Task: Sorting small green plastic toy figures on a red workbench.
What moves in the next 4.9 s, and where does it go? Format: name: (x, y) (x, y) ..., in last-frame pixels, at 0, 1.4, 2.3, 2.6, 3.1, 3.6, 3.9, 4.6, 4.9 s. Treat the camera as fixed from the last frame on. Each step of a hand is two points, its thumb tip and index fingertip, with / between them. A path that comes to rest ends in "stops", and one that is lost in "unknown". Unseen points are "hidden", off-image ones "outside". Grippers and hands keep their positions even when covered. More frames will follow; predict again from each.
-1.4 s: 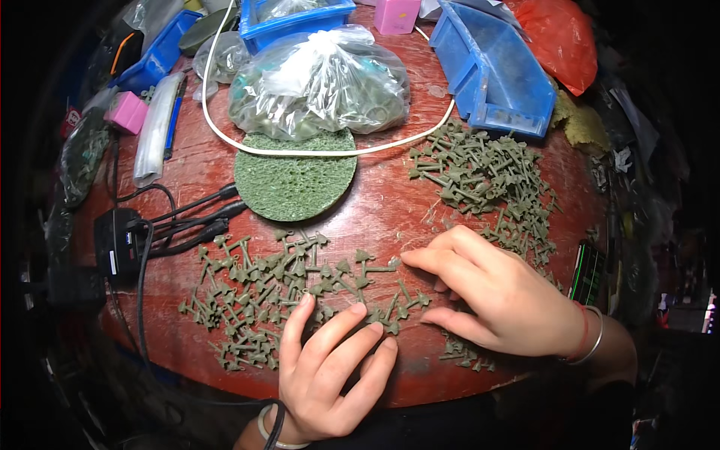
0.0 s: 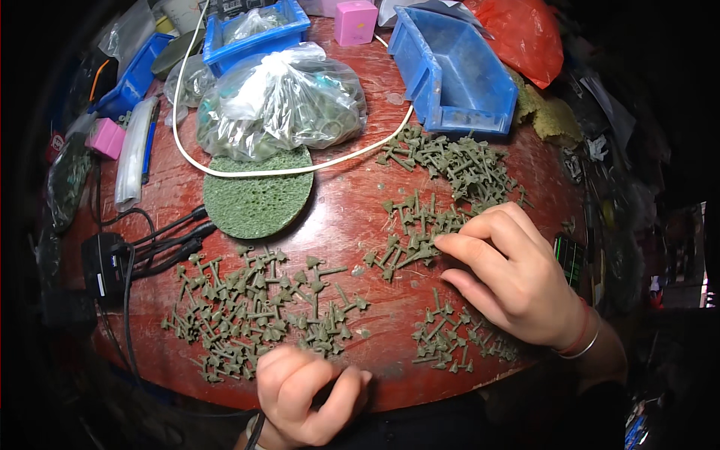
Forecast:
green plastic toy piece: hidden hidden (393, 311) (393, 311) (376, 322) (369, 330) stops
green plastic toy piece: hidden hidden (392, 262) (392, 262) (392, 262) (387, 265) (401, 289) (414, 304) (429, 318)
left hand: (350, 370)/(350, 373) (345, 377)/(335, 408) (354, 381)/(337, 413) (355, 382)/(338, 411) (365, 380)/(343, 412) (359, 382)/(341, 411) stops
right hand: (458, 277)/(448, 244) (462, 234)/(462, 224) (430, 309)/(435, 292) (428, 314)/(428, 296) (405, 331)/(407, 316) (406, 284)/(399, 267) (435, 297)/(431, 286) (441, 307)/(440, 293) (451, 326)/(453, 314)

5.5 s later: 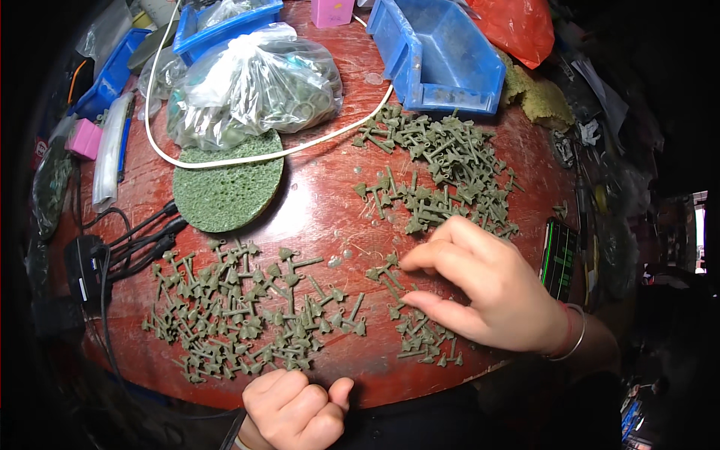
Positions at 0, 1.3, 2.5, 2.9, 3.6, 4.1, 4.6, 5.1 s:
green plastic toy piece: hidden hidden (375, 251) (379, 258) (378, 263) (357, 292) (334, 304) (334, 304)
green plastic toy piece: hidden hidden hidden hidden hidden hidden (371, 207) (384, 255)
left hand: (331, 378)/(320, 406) (334, 360)/(338, 343) (351, 370)/(348, 359) stops
right hand: (416, 304)/(417, 276) (425, 285)/(418, 260) (400, 291)/(410, 266) (403, 284)/(394, 254) (403, 287)/(416, 259) (384, 310)/(397, 280) (393, 224)/(391, 192) (430, 273)/(425, 248)

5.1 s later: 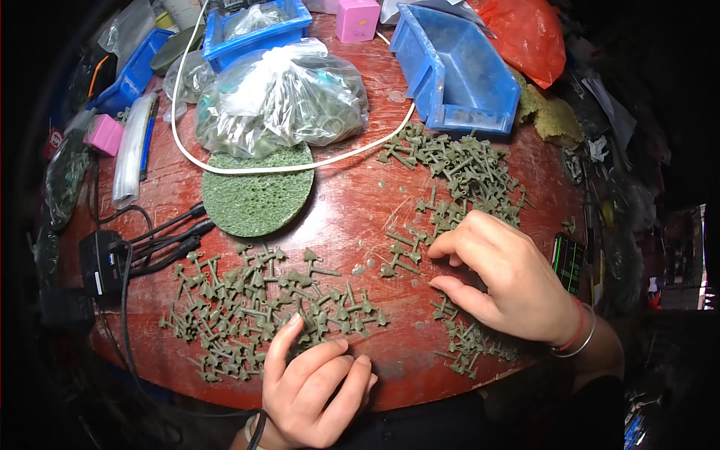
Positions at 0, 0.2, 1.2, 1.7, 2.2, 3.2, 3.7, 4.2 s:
green plastic toy piece: (403, 264) (407, 266) (353, 295) stops
green plastic toy piece: (407, 242) (407, 242) (407, 242) (401, 269) hidden hidden hidden hidden
green plastic toy piece: hidden hidden hidden hidden hidden hidden (413, 239) (402, 263)
left hand: (364, 371)/(366, 364) (364, 370)/(366, 363) (362, 370)/(365, 362) (364, 368)/(367, 360) (362, 370)/(365, 360) (372, 384)/(376, 375) (377, 389)/(377, 381) (379, 388)/(378, 378)
right hand: (446, 283)/(442, 259) (440, 281)/(444, 264) (431, 283)/(437, 258) (427, 282)/(421, 260) (439, 319)/(433, 306) (437, 245)/(428, 232) (435, 253)/(436, 232) (421, 274)/(427, 258)

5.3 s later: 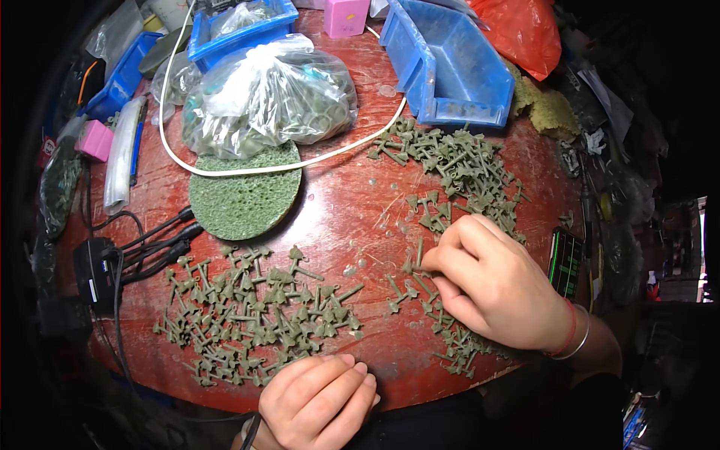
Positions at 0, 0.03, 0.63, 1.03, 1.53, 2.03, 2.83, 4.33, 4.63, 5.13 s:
right hand: (445, 278)/(444, 265) (445, 282)/(441, 269) (426, 342)/(416, 294) (415, 370)/(418, 337) (463, 248)/(469, 234) (469, 248)/(468, 232) (383, 377)/(365, 364) (565, 179)/(569, 174) (530, 231)/(537, 214) (381, 376)/(370, 335)

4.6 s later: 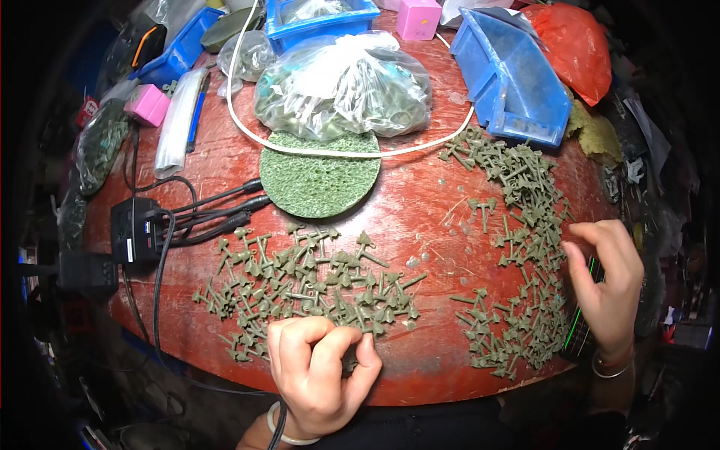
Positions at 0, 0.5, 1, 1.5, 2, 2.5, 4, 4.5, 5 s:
green plastic toy piece: hidden (395, 343) (405, 342) (427, 324) (410, 308) (408, 306) hidden hidden hidden
green plastic toy piece: hidden hidden hidden hidden hidden hidden (491, 273) (491, 277) (499, 289)
left hand: (361, 338)/(353, 329) (380, 359)/(392, 368) (389, 366)/(397, 367) (393, 373)/(401, 362) (395, 370)/(401, 362) (397, 370)/(405, 364) (391, 363)/(398, 364) unknown
right hand: (573, 248)/(581, 232) (429, 366)/(426, 325) (426, 353)/(424, 327) (450, 336)/(451, 318) (430, 317)/(427, 295) (484, 288)/(485, 266) (509, 292)/(518, 275) (508, 294)/(516, 282) (517, 304)/(521, 293)

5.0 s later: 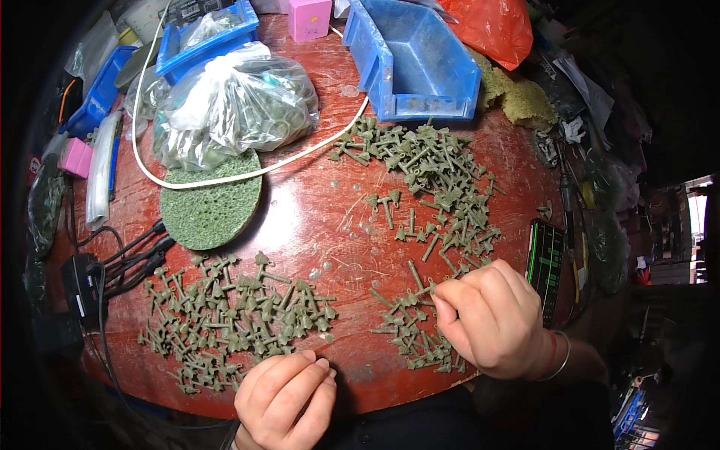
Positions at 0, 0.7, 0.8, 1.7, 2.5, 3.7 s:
green plastic toy piece: (420, 286) (391, 293) stops
green plastic toy piece: (433, 240) (433, 240) (433, 240) (433, 240) (433, 240) (431, 283)
right hand: (447, 296)/(448, 285) (440, 319)/(447, 304) (439, 288)/(446, 272) (417, 332)/(412, 316) (449, 284)/(451, 257) (453, 293)/(451, 278)

